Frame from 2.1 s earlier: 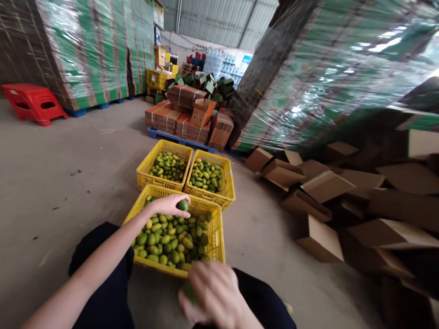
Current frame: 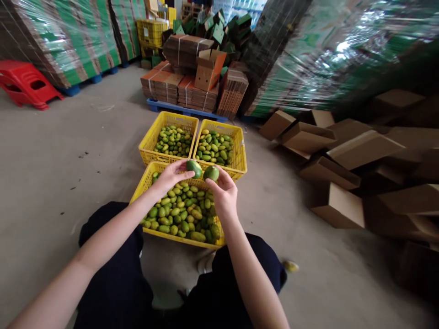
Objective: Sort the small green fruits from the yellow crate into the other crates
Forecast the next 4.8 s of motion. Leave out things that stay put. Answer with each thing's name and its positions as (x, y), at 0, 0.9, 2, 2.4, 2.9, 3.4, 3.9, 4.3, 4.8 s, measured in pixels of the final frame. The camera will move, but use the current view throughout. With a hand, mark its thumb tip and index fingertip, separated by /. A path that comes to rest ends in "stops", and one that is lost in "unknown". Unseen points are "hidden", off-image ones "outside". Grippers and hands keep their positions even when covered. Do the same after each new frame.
dark green fruit: (194, 169) (185, 177) (190, 176) (196, 174) (191, 178) (190, 168) (182, 174) (178, 179) (180, 180)
green oval fruit: (211, 174) (203, 180) (208, 186) (211, 180) (210, 183) (204, 179) (210, 184) stops
left hand: (195, 174)/(195, 163) (182, 162)/(192, 170) (191, 170)/(190, 170) (201, 184)/(197, 169) (191, 167)/(195, 177) (195, 175)/(187, 162) (184, 164)/(191, 168) (178, 169)/(184, 158) (176, 173)/(185, 161)
right hand: (207, 179)/(215, 167) (211, 170)/(203, 173) (208, 182)/(210, 175) (203, 184)/(208, 174) (210, 172)/(206, 177) (202, 185)/(209, 173) (212, 174)/(204, 173) (213, 176)/(211, 168) (211, 177)/(209, 173)

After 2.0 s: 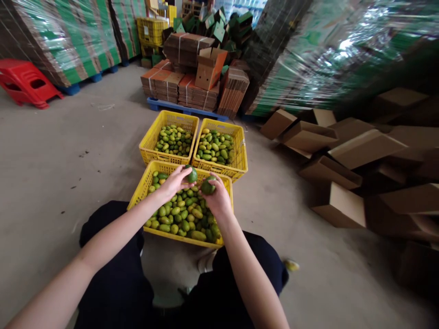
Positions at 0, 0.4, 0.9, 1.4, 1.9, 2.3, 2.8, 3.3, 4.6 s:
dark green fruit: (191, 175) (197, 173) (192, 177) (191, 167) (183, 173) (179, 178) (181, 179) (179, 239) hidden
green oval fruit: (209, 186) (212, 179) (210, 182) (205, 178) (211, 183) (209, 183) (208, 184) (227, 191) (225, 156)
left hand: (192, 169)/(191, 169) (202, 183)/(199, 168) (192, 166)/(196, 176) (196, 174)/(188, 160) (185, 163)/(192, 166) (180, 167)/(185, 157) (177, 172)/(186, 160) (197, 224)/(195, 219) (166, 199)/(165, 193)
right hand: (209, 181)/(211, 174) (204, 183)/(209, 173) (211, 171)/(207, 176) (204, 184)/(211, 172) (213, 173)/(205, 172) (215, 175)/(213, 167) (213, 176)/(211, 172) (233, 184)/(231, 180) (227, 171)/(226, 171)

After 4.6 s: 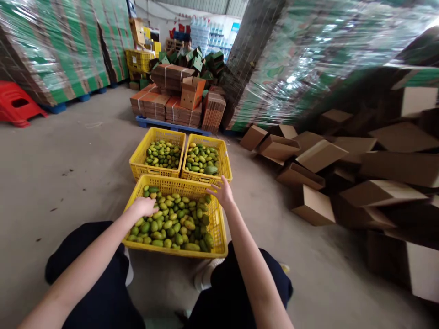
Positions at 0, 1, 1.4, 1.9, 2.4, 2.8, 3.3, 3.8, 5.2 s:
light yellow-green fruit: hidden hidden hidden hidden (172, 203) (177, 202) (178, 176) (182, 175) (182, 176)
deep green oval fruit: hidden hidden hidden hidden hidden hidden (192, 190) (200, 180) (198, 180)
left hand: (158, 211)/(157, 205) (161, 210)/(160, 204) (161, 207)/(161, 202) (173, 208)/(178, 192) (163, 203)/(171, 201) (168, 205)/(176, 201) (184, 185)/(182, 172) (186, 183)/(182, 168) (186, 184)/(182, 168)
right hand: (213, 179)/(213, 179) (200, 223)/(202, 218) (194, 220)/(196, 218) (176, 202)/(178, 200) unknown

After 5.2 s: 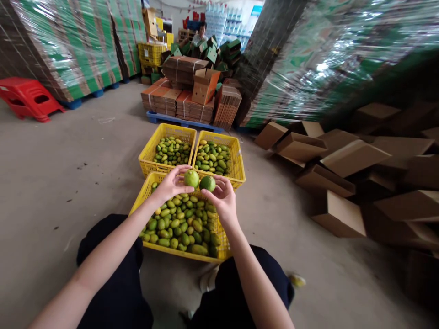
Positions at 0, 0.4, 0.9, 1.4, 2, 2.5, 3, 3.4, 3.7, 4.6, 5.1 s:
light yellow-green fruit: (191, 179) (191, 176) (180, 182) (183, 186) (177, 187) (190, 197) (218, 203) (206, 207) (205, 207) (210, 191) (206, 193)
deep green oval fruit: (208, 184) (209, 182) (211, 193) (209, 196) (207, 192) (194, 193) (180, 194) (184, 201) (183, 200) (184, 188) (187, 187)
left hand: (195, 189)/(191, 170) (188, 180)/(188, 167) (181, 168)/(188, 176) (186, 174)/(190, 177) (179, 173)/(181, 176) (186, 183)/(195, 185) (184, 171)/(188, 192) (193, 183)/(195, 205) (193, 183)/(193, 206) (184, 183)/(192, 184) (186, 180)/(194, 185)
right hand: (202, 190)/(213, 180) (210, 186)/(212, 179) (213, 180)/(210, 186) (209, 183)/(205, 186) (211, 180)/(204, 180) (179, 198)/(187, 186) (229, 182)/(212, 197) (208, 189)/(197, 205) (206, 190)/(198, 207) (214, 185)/(207, 184) (207, 184)/(203, 189)

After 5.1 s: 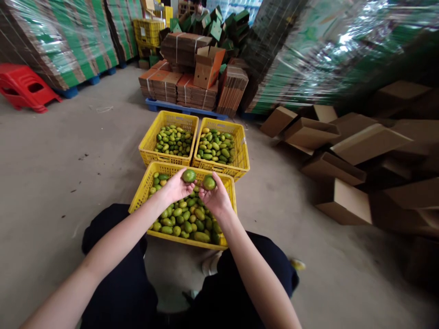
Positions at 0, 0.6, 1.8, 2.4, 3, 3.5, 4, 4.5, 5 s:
light yellow-green fruit: (209, 183) (216, 176) (214, 183) (213, 178) (211, 182) (220, 177) (215, 179) (211, 187) (210, 190)
deep green oval fruit: (189, 176) (200, 169) (188, 170) (190, 179) (191, 176) (195, 170) (198, 175) (182, 173) (187, 174)
left hand: (188, 170)/(196, 175) (201, 182)/(198, 161) (184, 164)/(197, 163) (188, 171)/(196, 174) (187, 170)/(196, 176) (201, 181)/(192, 163) (200, 183)/(198, 167) (186, 159)/(187, 166) (187, 161)/(195, 164)
right hand: (210, 173)/(206, 179) (208, 184)/(223, 171) (217, 171)/(210, 170) (221, 167)/(209, 176) (218, 168)/(208, 182) (211, 181)/(230, 170) (208, 187)/(225, 170) (215, 174)/(211, 180) (211, 174)/(205, 183)

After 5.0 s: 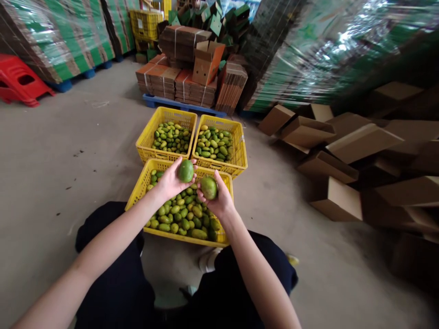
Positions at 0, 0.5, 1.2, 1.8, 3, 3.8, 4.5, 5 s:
light yellow-green fruit: (209, 187) (208, 182) (208, 180) (216, 175) (206, 180) (214, 184) (229, 196) (198, 217)
deep green oval fruit: (186, 171) (186, 174) (184, 172) (196, 170) (179, 174) (177, 171) (178, 190) hidden
left hand: (186, 158)/(194, 161) (188, 160)/(194, 163) (182, 167)/(192, 169) (203, 179)/(199, 164) (174, 160)/(184, 152) (172, 158)/(179, 152) (184, 173)/(183, 176) unknown
right hand: (210, 171)/(204, 180) (215, 170)/(209, 174) (213, 174)/(206, 175) (210, 180)/(218, 168) (219, 168)/(211, 165) (221, 171)/(222, 173) (231, 191)/(229, 185) (197, 210)/(196, 205)

